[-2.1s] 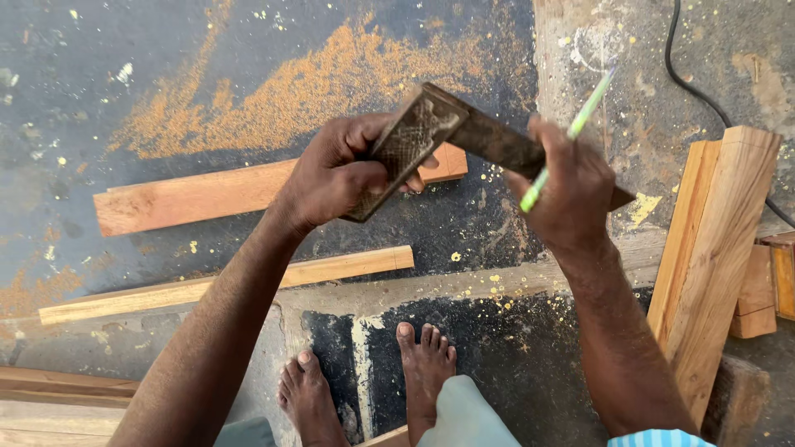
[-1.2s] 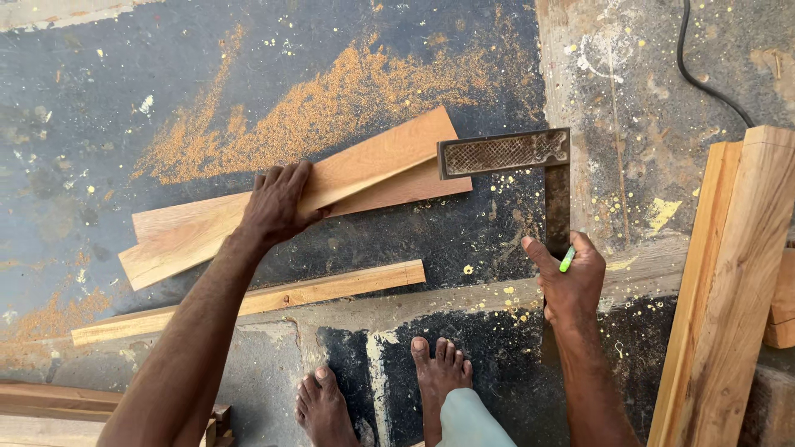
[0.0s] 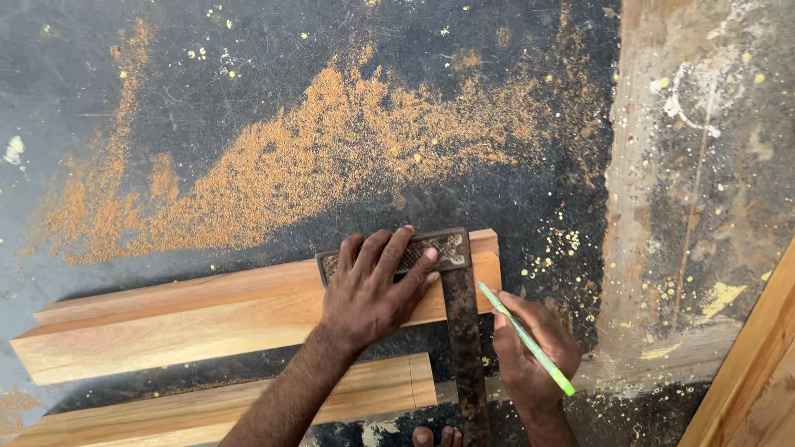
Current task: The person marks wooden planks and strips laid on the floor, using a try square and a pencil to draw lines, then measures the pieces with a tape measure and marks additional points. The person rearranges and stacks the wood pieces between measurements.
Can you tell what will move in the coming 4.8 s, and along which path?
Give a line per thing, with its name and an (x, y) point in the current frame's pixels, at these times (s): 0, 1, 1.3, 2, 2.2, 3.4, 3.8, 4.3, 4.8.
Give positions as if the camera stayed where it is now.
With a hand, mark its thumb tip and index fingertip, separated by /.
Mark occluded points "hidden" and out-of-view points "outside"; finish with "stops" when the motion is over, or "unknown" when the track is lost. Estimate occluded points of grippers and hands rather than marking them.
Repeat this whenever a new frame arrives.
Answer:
metal try square: (458, 292) (461, 284) (463, 282) (509, 201) (653, 227) (559, 228) (439, 230) (444, 274) (450, 277)
green pencil: (527, 338) (528, 331) (537, 314) (536, 294) (621, 327) (559, 313) (474, 304) (518, 322) (516, 316)
orange and yellow wooden plank: (263, 319) (263, 319) (263, 319) (263, 319) (268, 279) (245, 300) stops
left hand: (432, 277)/(432, 247) (443, 284)/(434, 238) (446, 282)/(437, 235) (413, 267)/(392, 205) (334, 268)/(325, 205) (389, 248)/(354, 201) (400, 213)/(405, 175) (416, 263)/(402, 230) (418, 270)/(411, 233)
right hand: (503, 316)/(509, 295) (505, 315)/(507, 297) (509, 305)/(501, 298) (500, 293)/(530, 273) (575, 298)/(599, 286) (519, 304)/(552, 287) (444, 304)/(474, 279) (493, 297)/(496, 274) (488, 295)/(493, 273)

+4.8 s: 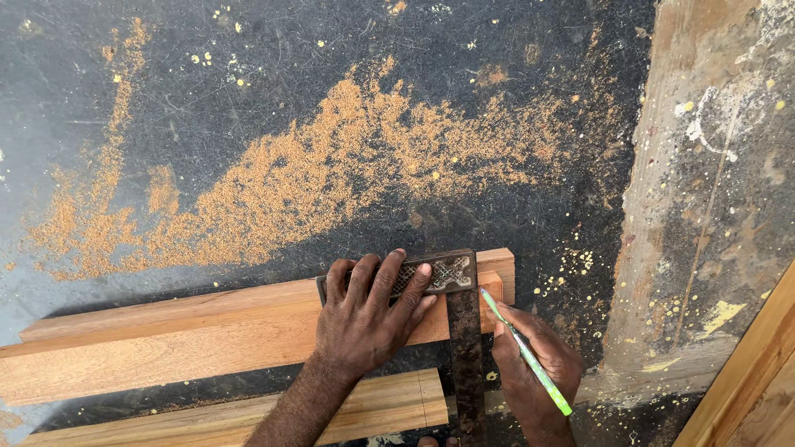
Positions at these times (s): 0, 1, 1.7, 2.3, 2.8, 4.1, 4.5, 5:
metal try square: (463, 313) (469, 313) (739, 332) (686, 357) outside (468, 340) (468, 334) (470, 331)
green pencil: (527, 353) (529, 381) (645, 384) (617, 399) (669, 314) (506, 220) (495, 208) (506, 212)
orange and yellow wooden plank: (248, 341) (248, 341) (256, 250) (253, 259) (245, 261) stops
left hand: (429, 303)/(425, 267) (433, 282)/(423, 244) (264, 263)/(246, 204) (277, 264)/(277, 225) (412, 292)/(432, 248) (393, 294)/(449, 248) stops
right hand: (498, 329)/(503, 306) (507, 357)/(504, 328) (615, 348)/(636, 342) (583, 365)/(604, 350) (624, 298)/(671, 288) (481, 244)/(479, 230) (476, 241)/(473, 229) (477, 219)/(475, 194)

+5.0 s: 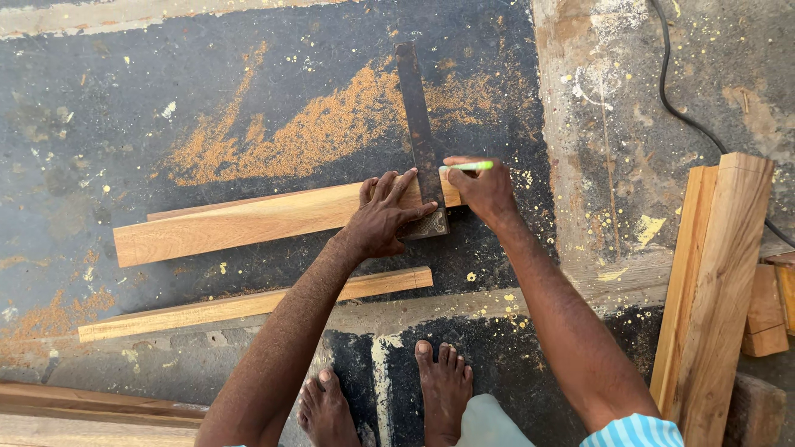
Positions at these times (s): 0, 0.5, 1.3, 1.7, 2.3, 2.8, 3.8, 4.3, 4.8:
metal try square: (430, 186) (430, 186) (648, 363) (648, 363) (648, 363) (535, 331) (432, 193) (433, 188) (438, 188)
green pencil: (468, 166) (496, 236) (493, 371) (524, 314) (692, 420) (491, 346) (484, 196) (482, 190) (472, 188)
orange and yellow wooden plank: (288, 216) (288, 216) (285, 216) (400, 97) (720, 345) (711, 321) stops
left hand: (397, 256)/(437, 209) (409, 227)/(433, 197) (296, 240)/(308, 192) (382, 129)/(385, 87) (369, 186)/(362, 165) (397, 249)/(394, 240) (393, 248)/(422, 212) (401, 253)/(437, 209) (402, 256)/(439, 211)
right hand: (447, 169)/(446, 159) (477, 232)/(473, 228) (472, 361)/(496, 351) (470, 343)/(529, 279) (643, 388)/(714, 405) (471, 343)/(504, 325) (465, 203)/(461, 200) (461, 199)/(459, 198) (452, 196)/(452, 193)

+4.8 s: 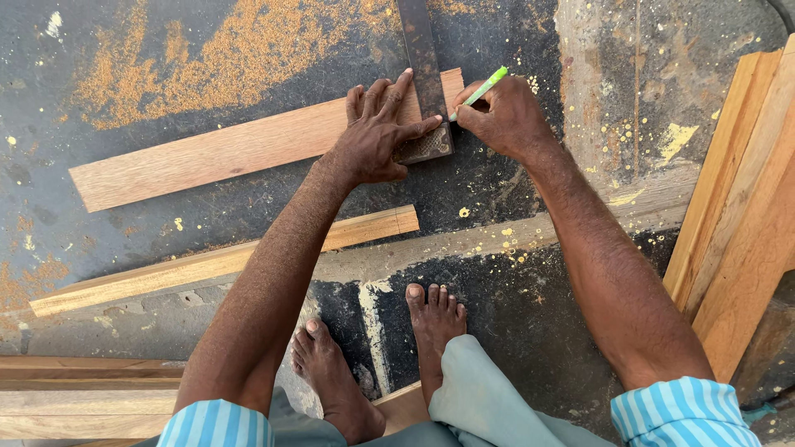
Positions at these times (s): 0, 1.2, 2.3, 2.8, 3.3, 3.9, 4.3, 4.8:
metal try square: (430, 99) (435, 73) hidden hidden hidden (455, 134) (420, 48) outside
green pencil: (478, 93) (546, 126) hidden hidden hidden (504, 172) (474, 185) (502, 171)
pinkish wooden plank: (270, 140) (270, 140) (270, 140) (272, 98) (286, 106) (269, 152) stops
left hand: (397, 181)/(438, 125) (407, 143)/(430, 106) (307, 107)/(293, 37) (310, 97)/(303, 61) (313, 133)/(291, 55) (419, 106)/(407, 33) (399, 95)/(410, 56) (411, 145)/(408, 121)
right hand: (453, 106)/(453, 102) (510, 118)/(521, 88) unknown

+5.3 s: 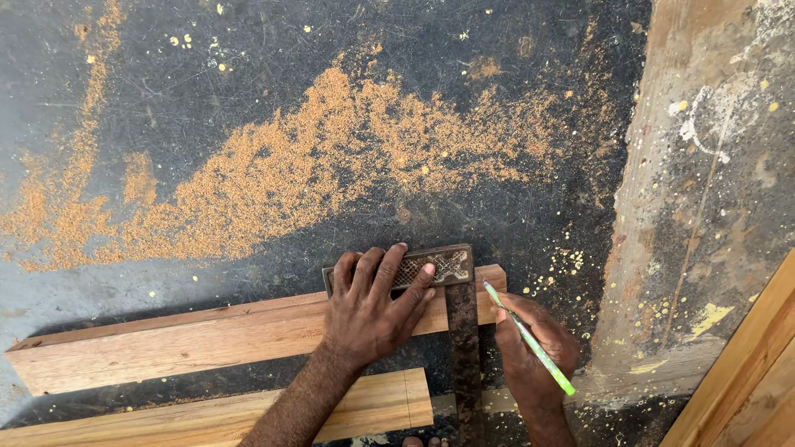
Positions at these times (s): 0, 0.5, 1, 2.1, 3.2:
metal try square: (461, 305) (467, 305) (468, 300) (464, 253) (687, 258)
green pencil: (529, 339) (526, 336) (522, 329) (482, 332) (634, 369)
pinkish wooden plank: (261, 330) (261, 330) (261, 330) (261, 330) (278, 230)
left hand: (429, 296)/(430, 264) (428, 300)/(437, 266) (431, 293)/(436, 259) (429, 257)/(423, 209) (209, 221)/(218, 223)
right hand: (500, 312)/(503, 295) (494, 315)/(499, 296) (496, 313)/(500, 290) (455, 326)/(493, 301) (610, 345)/(646, 334)

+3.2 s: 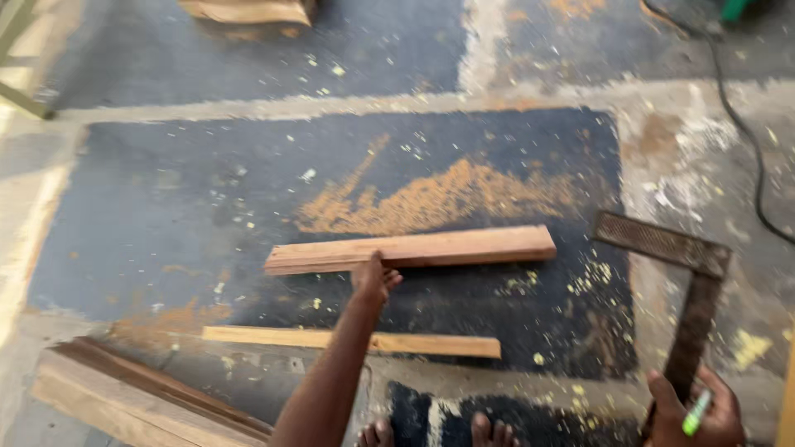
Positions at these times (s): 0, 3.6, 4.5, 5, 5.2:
metal try square: (702, 296) (518, 260) (642, 268) (702, 326) (674, 340)
green pencil: (697, 411) hidden (684, 344) (721, 421) (690, 434)
pinkish wooden plank: (410, 250) (389, 271) (397, 268) (394, 232) (403, 282)
left hand: (376, 240)/(375, 251) (493, 320)/(530, 277) (443, 284)/(436, 248) (411, 261)/(410, 215) (411, 309)/(415, 260)

